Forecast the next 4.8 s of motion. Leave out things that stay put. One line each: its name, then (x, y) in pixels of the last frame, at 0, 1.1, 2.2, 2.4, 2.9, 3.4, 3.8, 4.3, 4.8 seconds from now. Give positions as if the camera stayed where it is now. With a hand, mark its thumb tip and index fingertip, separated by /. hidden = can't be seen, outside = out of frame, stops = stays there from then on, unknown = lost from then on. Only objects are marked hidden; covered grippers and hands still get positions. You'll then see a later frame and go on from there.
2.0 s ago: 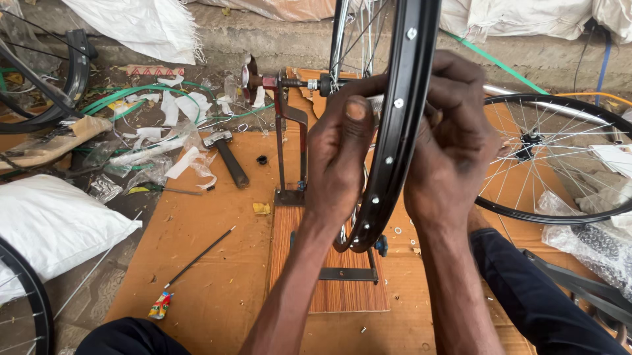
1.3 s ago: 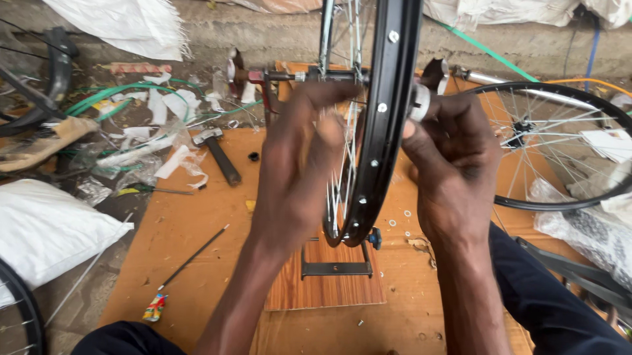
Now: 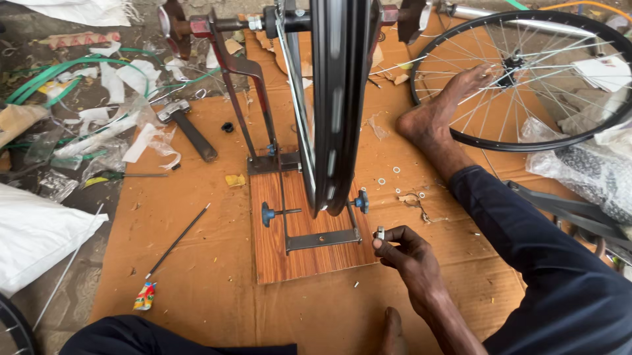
black spoked bicycle wheel: (336, 84) (339, 95) (339, 97) (338, 97) (338, 95) (334, 91) stops
round silver spoke wrench: (380, 235) (401, 215) (390, 228) (390, 230) (387, 232) (387, 232) (386, 233) (405, 236) (399, 231)
left hand: (362, 318)/(345, 283) (328, 225)/(314, 207) (325, 225)/(313, 206) (331, 222)/(317, 206) (331, 220)/(321, 206) (327, 221)/(317, 209) (322, 226)/(313, 214) (322, 220)/(318, 205) (320, 222)/(318, 201)
right hand: (376, 242)/(381, 246) (400, 223)/(398, 219) (387, 224)/(380, 233) (386, 226)/(379, 233) (383, 228)/(378, 237) (380, 229)/(376, 238) (380, 230)/(375, 238) (425, 230)/(406, 237) (410, 225)/(395, 234)

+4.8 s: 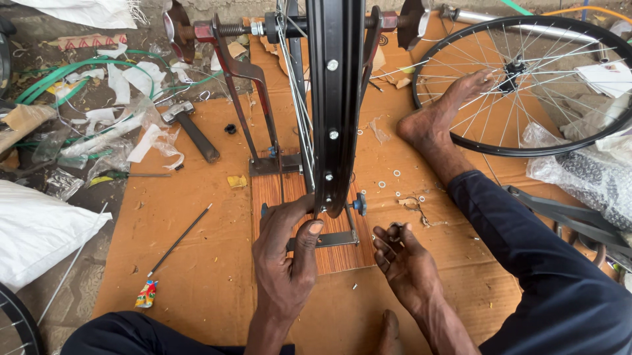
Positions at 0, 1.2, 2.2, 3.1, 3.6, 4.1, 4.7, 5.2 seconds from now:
black spoked bicycle wheel: (331, 91) (337, 87) (307, 69) (297, 59) (305, 49) (308, 63) (313, 60) (305, 55)
round silver spoke wrench: (397, 233) (368, 168) outside (358, 90) (309, 56) (296, 41) (364, 50) (332, 40)
left hand: (318, 221)/(317, 201) (325, 214)/(323, 190) outside (295, 159)/(250, 92) (315, 68)/outside (260, 48)/(314, 27) (243, 118)/(242, 68) (317, 85)/(285, 8)
right hand: (408, 227)/(393, 235) (355, 192)/(366, 145) (327, 14)/outside (339, 115)/(371, 83) (327, 44)/(320, 20) (328, 63)/(334, 47) (361, 78)/(365, 64) (350, 44)/(333, 38)

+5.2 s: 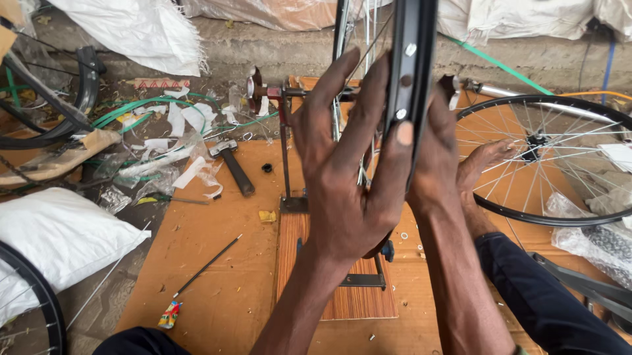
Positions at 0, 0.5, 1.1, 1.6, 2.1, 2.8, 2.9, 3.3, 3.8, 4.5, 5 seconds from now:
black spoked bicycle wheel: (390, 110) (387, 113) (388, 113) (385, 115) (389, 113) (386, 109) (391, 112) (386, 112) (392, 104) (397, 98) (397, 100)
round silver spoke wrench: (406, 99) (380, 88) hidden hidden hidden hidden (382, 112) (375, 112) (377, 101) (380, 87) (387, 96)
left hand: (397, 134)/(380, 76) (359, 106)/(394, 79) (362, 94)/(356, 76) (391, 162)/(368, 102) (390, 140)/(372, 88) (369, 72)/(393, 124) (381, 60)/(402, 123) (361, 83)/(394, 113) (418, 185)/(375, 108) (428, 171)/(382, 102) (432, 165)/(353, 91)
right hand: (411, 100)/(394, 93) (399, 101)/(413, 89) (401, 109)/(423, 102) (405, 126)/(385, 123) (401, 110)/(397, 120) (396, 130)/(403, 106) (396, 129)/(415, 91) (393, 100)/(400, 91) (418, 122)/(416, 106) (392, 99)/(405, 86) (390, 105)/(391, 52)

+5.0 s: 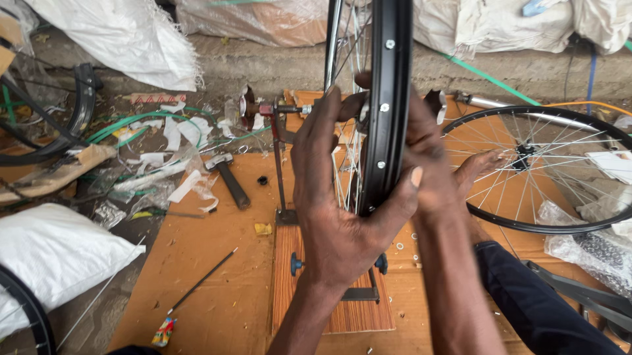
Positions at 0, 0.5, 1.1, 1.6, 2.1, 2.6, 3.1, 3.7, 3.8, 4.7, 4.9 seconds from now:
round silver spoke wrench: (363, 114) hidden hidden (361, 98) (364, 109) (365, 115) (366, 121) (356, 106) (361, 101) (357, 118) (360, 115)
left hand: (408, 178)/(332, 110) (411, 169)/(363, 108) (413, 161)/(354, 90) (399, 158)/(340, 91) (350, 66)/(376, 114) (366, 199)/(351, 144) (382, 133)/(362, 89) (330, 106)/(370, 124) (340, 101)/(362, 125) (378, 143)/(332, 93) (372, 145)/(337, 99)
right hand: (365, 123)/(366, 73) (375, 116)/(381, 105) (374, 125)/(381, 97) (362, 104)/(378, 79) (365, 117)/(382, 120) (359, 179)/(357, 169) (369, 141)/(369, 110) (371, 137)/(377, 134) (375, 130)/(382, 129) (366, 107)/(353, 92) (354, 130)/(374, 104)

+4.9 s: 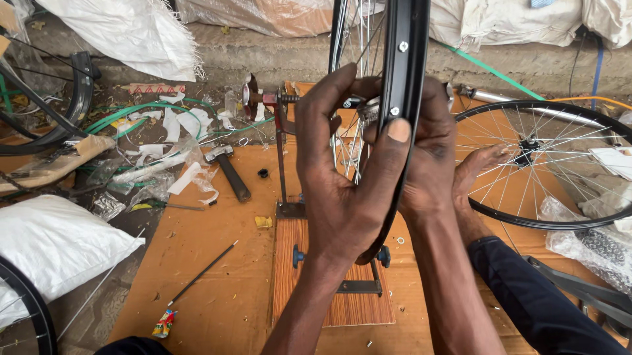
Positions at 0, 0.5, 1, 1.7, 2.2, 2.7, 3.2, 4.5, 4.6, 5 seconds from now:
black spoked bicycle wheel: (383, 116) (383, 117) (377, 117) (379, 119) (383, 118) (380, 120) (381, 135) (385, 144) stops
round silver spoke wrench: (371, 108) (377, 117) (408, 171) (370, 120) (398, 165) (415, 194) (409, 233) (416, 231) stops
left hand: (386, 140)/(349, 92) (373, 65)/(383, 129) (377, 226)/(360, 170) (352, 122)/(380, 102) (365, 82)/(377, 124) (358, 208)/(378, 202) (297, 216)/(313, 214) (363, 246)/(349, 231) stops
right hand: (366, 124)/(386, 97) (382, 129)/(400, 127) (392, 182)/(405, 151) (389, 122)/(397, 99) (383, 141)/(390, 130) (405, 209)/(415, 201) (402, 243)/(408, 240) (418, 233)/(408, 239) stops

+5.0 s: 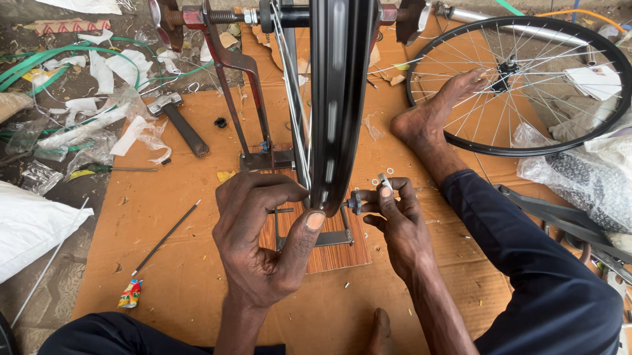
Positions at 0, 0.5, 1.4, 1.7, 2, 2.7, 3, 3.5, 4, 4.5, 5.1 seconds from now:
black spoked bicycle wheel: (332, 87) (331, 86) (334, 88) (334, 87) (332, 87) (333, 85) (332, 87) (332, 86) (330, 83) (317, 79) (321, 52)
round silver spoke wrench: (385, 182) (382, 188) (380, 191) (380, 191) (380, 192) (379, 191) (376, 194) (377, 195) (381, 184) (367, 165) hidden
left hand: (316, 212)/(300, 200) (313, 212)/(299, 198) (321, 214)/(305, 205) (323, 211)/(307, 204) (325, 212)/(309, 206) (305, 207)/(293, 193) (315, 219)/(299, 201) (312, 206)/(314, 201) (289, 203)/(302, 183) (313, 167)/(322, 154) (264, 169)/(251, 111)
right hand: (384, 188)/(379, 193) (385, 188)/(376, 198) (380, 190)/(376, 200) (379, 191)/(376, 202) (378, 192)/(375, 201) (377, 191)/(375, 200) (374, 193)/(373, 201) (372, 195)/(370, 203) (374, 197)/(379, 185) (358, 185)/(396, 147) (346, 128)/(356, 68)

